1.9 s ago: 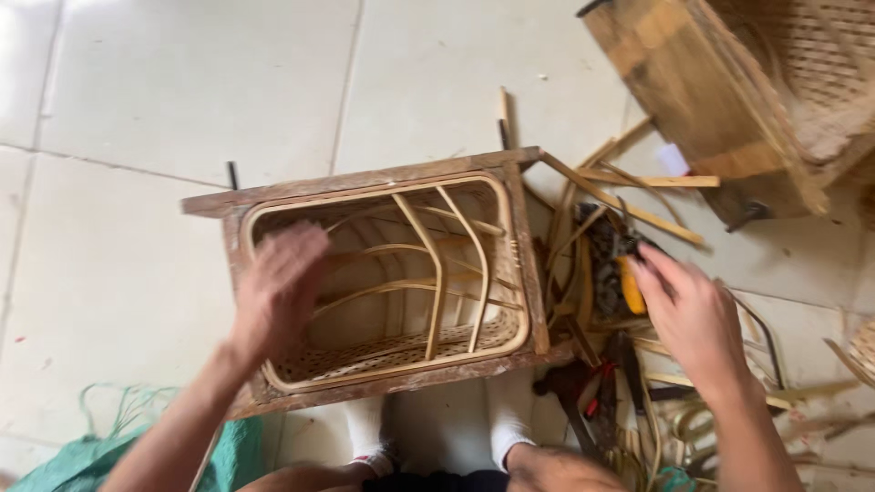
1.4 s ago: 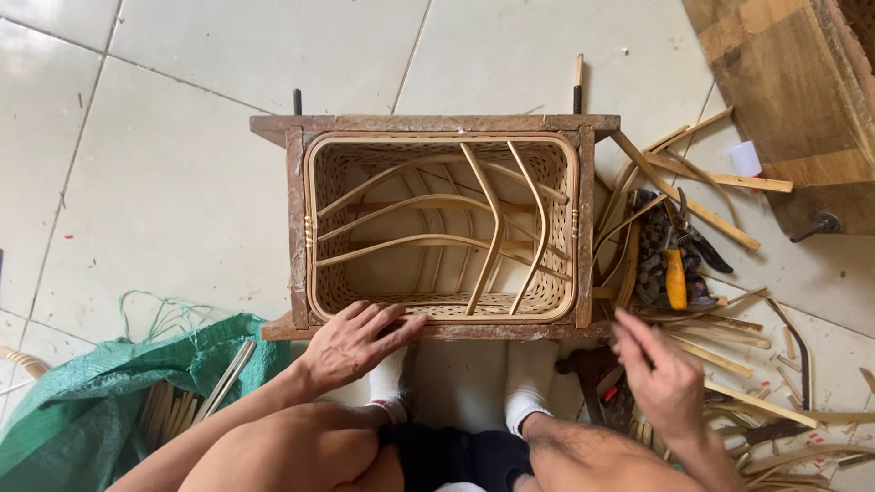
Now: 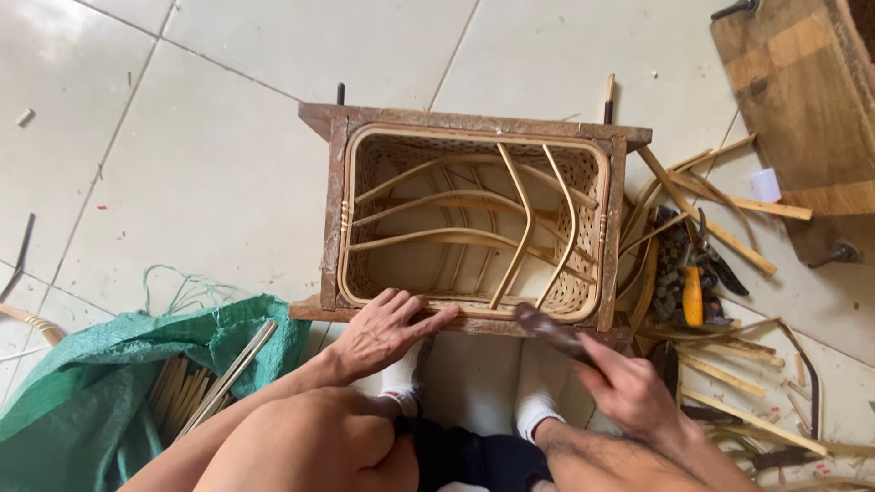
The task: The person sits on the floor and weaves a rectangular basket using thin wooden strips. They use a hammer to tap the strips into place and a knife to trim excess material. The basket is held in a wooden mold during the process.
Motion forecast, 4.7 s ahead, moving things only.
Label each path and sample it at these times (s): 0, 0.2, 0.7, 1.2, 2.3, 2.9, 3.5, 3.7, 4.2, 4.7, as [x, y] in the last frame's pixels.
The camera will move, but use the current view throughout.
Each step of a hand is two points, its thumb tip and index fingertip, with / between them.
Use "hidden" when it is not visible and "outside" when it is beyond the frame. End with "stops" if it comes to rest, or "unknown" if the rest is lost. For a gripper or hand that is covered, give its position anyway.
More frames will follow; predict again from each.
hammer: [563, 339] [681, 388] [593, 401] stops
long knife with wooden handle: [683, 384] [683, 384] [683, 384] [683, 384] [683, 384] [683, 384] [683, 390] [683, 392] [684, 395] [728, 342]
wide bent bamboo strip: [530, 221] [530, 221] [530, 221] [530, 221] [530, 221] [530, 221] [545, 246] [671, 243] [622, 385] [622, 385]
left hand: [418, 328]/[459, 303] [400, 334]/[396, 270] [375, 310]/[396, 269] [460, 173]/[476, 123] [422, 152]/[430, 127] [467, 147]/[468, 97] [479, 136]/[453, 104] [470, 142]/[465, 104] [459, 149]/[460, 124] [452, 152]/[449, 118]
right hand: [583, 374]/[583, 340] [664, 412]/[667, 411] [610, 359]/[611, 350] [665, 364]/[667, 354] [709, 293]/[717, 283] [685, 355]/[689, 352] [535, 148]/[538, 129] [640, 153]/[653, 133] [688, 383]/[700, 381] [713, 329]/[725, 318]

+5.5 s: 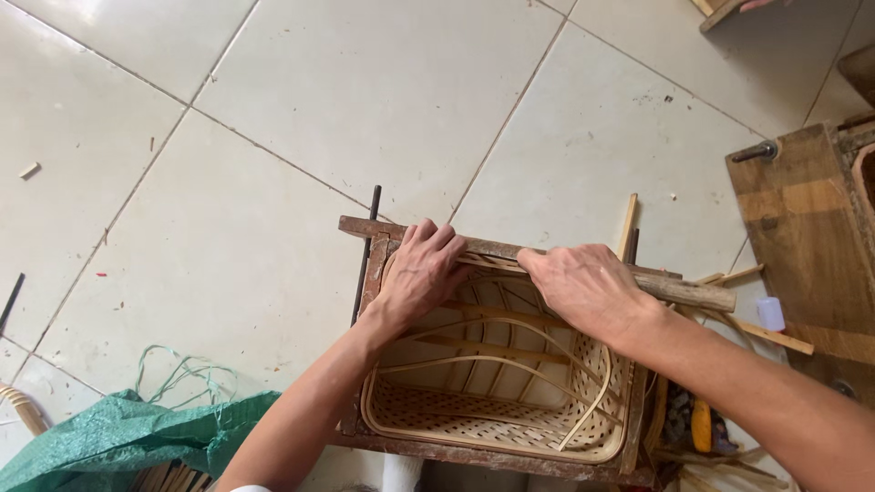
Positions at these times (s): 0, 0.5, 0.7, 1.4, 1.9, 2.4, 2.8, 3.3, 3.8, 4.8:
long knife with wooden handle: [622, 280] [583, 194] [584, 189] [826, 328] outside stops
pale bent bamboo strip: [628, 227] [628, 227] [628, 227] [628, 227] [628, 227] [628, 227] [643, 275] [807, 254] [593, 355] [578, 363]
left hand: [465, 270]/[458, 246] [470, 280]/[455, 248] [453, 286]/[427, 227] [489, 290]/[465, 226] [554, 288]/[535, 233] [454, 461]/[471, 388] [465, 446]/[475, 406] [483, 453]/[492, 412] [483, 456]/[488, 415] [513, 277]/[564, 264]
right hand: [550, 263]/[553, 269] [515, 245]/[519, 246] [520, 242]/[526, 248] [793, 343]/[798, 316] [709, 424]/[730, 408] [650, 270]/[645, 278] [630, 275]/[624, 286] [764, 259]/[793, 243] [581, 307]/[589, 276] [557, 316]/[551, 291]

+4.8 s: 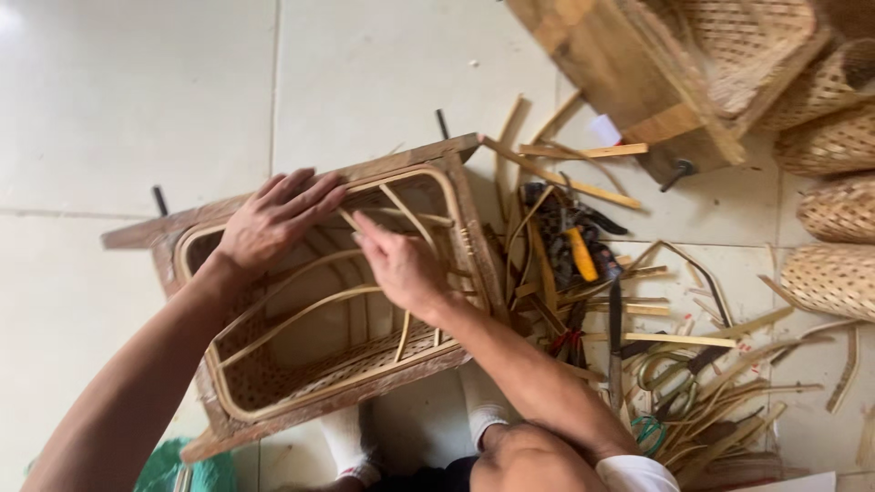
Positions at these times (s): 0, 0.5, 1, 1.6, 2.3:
brown bamboo strip: hidden [534, 204] [446, 152] [337, 275] [345, 298]
left hand: [313, 218]/[343, 183] [315, 375]/[303, 319] [313, 417]/[301, 371] [303, 389]/[296, 349] [277, 227]/[299, 186]
right hand: [362, 237]/[356, 215] [526, 195]/[535, 214] [449, 190]/[438, 157] [329, 235]/[320, 203] [306, 236]/[306, 217]

